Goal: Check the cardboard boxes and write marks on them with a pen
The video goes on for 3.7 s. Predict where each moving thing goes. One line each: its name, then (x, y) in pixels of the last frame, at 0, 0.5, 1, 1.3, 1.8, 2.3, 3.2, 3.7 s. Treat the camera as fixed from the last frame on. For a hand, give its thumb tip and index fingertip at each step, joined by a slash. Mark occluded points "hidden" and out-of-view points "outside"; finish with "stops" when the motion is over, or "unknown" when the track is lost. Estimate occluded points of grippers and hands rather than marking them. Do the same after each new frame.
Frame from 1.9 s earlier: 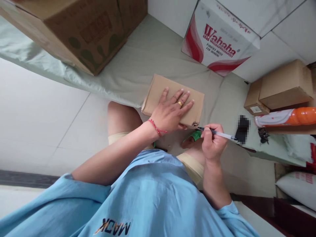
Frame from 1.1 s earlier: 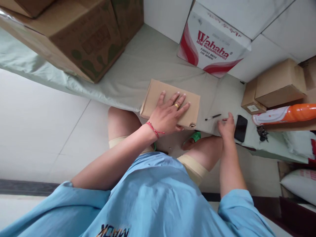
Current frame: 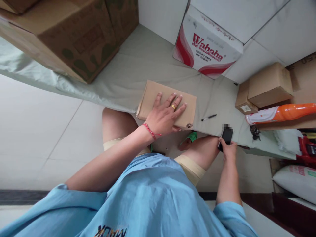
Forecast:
black smartphone: (220, 132) (201, 141) (191, 139) (212, 132) (232, 127) stops
small plain cardboard box: (167, 106) (167, 106) (167, 106) (167, 106) (167, 106) (167, 106) (191, 121) (196, 124)

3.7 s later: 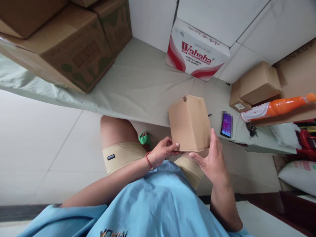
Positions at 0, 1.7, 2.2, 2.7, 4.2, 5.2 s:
small plain cardboard box: (190, 124) (234, 86) stops
flat cardboard box with white label and hole: hidden hidden hidden (108, 89) (166, 135) (179, 142)
right hand: (189, 153)/(211, 128) (178, 111)/(179, 103) (180, 111)/(180, 109) (182, 111)/(182, 110) (190, 162)/(188, 139) (203, 146)/(194, 141)

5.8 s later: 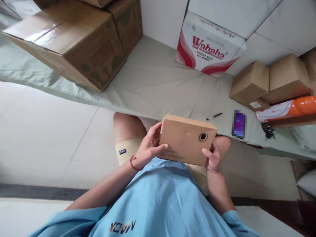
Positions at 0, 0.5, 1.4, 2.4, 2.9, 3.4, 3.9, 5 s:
pen with black tip: (214, 117) (214, 117) (214, 117) (217, 103) (208, 104) (207, 104) (209, 105) (211, 106)
flat cardboard box with white label and hole: (187, 140) (173, 141) (181, 115) stops
left hand: (169, 146)/(165, 126) (157, 142)/(159, 132) (165, 119)/(158, 108) (188, 121)/(192, 114) stops
right hand: (203, 148)/(206, 132) (187, 167)/(197, 135) (209, 114)/(208, 111) (210, 98)/(211, 101) (201, 104)/(197, 106) (200, 103)/(197, 105) (202, 104)/(200, 105) (205, 104)/(203, 106)

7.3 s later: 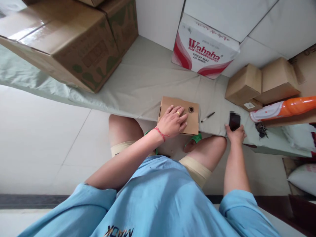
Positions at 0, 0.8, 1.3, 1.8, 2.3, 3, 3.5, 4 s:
black smartphone: (235, 122) (224, 131) (194, 117) (193, 118) (230, 124) (239, 128) stops
flat cardboard box with white label and hole: (179, 116) (179, 116) (179, 116) (179, 116) (179, 116) (179, 116) (178, 126) (280, 66)
left hand: (186, 123)/(187, 117) (185, 121)/(186, 118) (179, 119)/(185, 113) (179, 119)/(185, 114) (179, 119)/(185, 115) (179, 119)/(184, 116) (178, 130)/(182, 130) (142, 137)/(145, 135)
right hand: (226, 126)/(241, 126) (216, 131)/(226, 130) (186, 126)/(201, 119) (184, 126)/(200, 118) (221, 128)/(234, 127) (208, 122)/(202, 131) (187, 136)/(186, 132) (277, 78)/(294, 74)

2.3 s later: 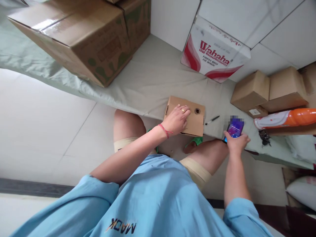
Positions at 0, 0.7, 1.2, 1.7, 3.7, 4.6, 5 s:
black smartphone: (234, 129) (243, 133) stops
flat cardboard box with white label and hole: (185, 117) (185, 117) (184, 127) (290, 76) (294, 82) stops
green-patterned coconut cardboard box: (77, 40) (77, 40) (77, 40) (77, 40) (104, 80) (185, 122) (173, 121)
left hand: (184, 119)/(190, 117) (184, 119)/(189, 117) (183, 131)/(187, 130) (146, 135)/(149, 132) (84, 103)/(75, 89) (160, 135)/(153, 114) (138, 127)/(145, 120)
right hand: (224, 133)/(238, 132) (213, 125)/(205, 133) (191, 138)/(190, 134) (285, 87)/(302, 85) (193, 120)/(193, 119) (208, 138)/(206, 134) (202, 151)/(207, 137)

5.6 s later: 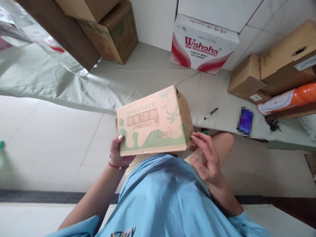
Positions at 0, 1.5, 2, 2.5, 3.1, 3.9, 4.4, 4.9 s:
green-patterned coconut cardboard box: (155, 122) (180, 131) (170, 125) (172, 123) (177, 127) (189, 132) (176, 103) (177, 95)
left hand: (124, 134)/(129, 122) (153, 147)/(147, 130) (148, 136)/(131, 129) (146, 137)/(136, 125) (144, 111)/(141, 107) (175, 81)/(175, 82) (192, 140)/(196, 115) (194, 123)/(191, 99)
right hand: (192, 157)/(193, 137) (212, 160)/(212, 144) (215, 162)/(210, 162) (203, 150)/(202, 135) (204, 155)/(212, 141) (205, 122)/(209, 95) (207, 88)/(204, 79) (213, 110)/(215, 110)

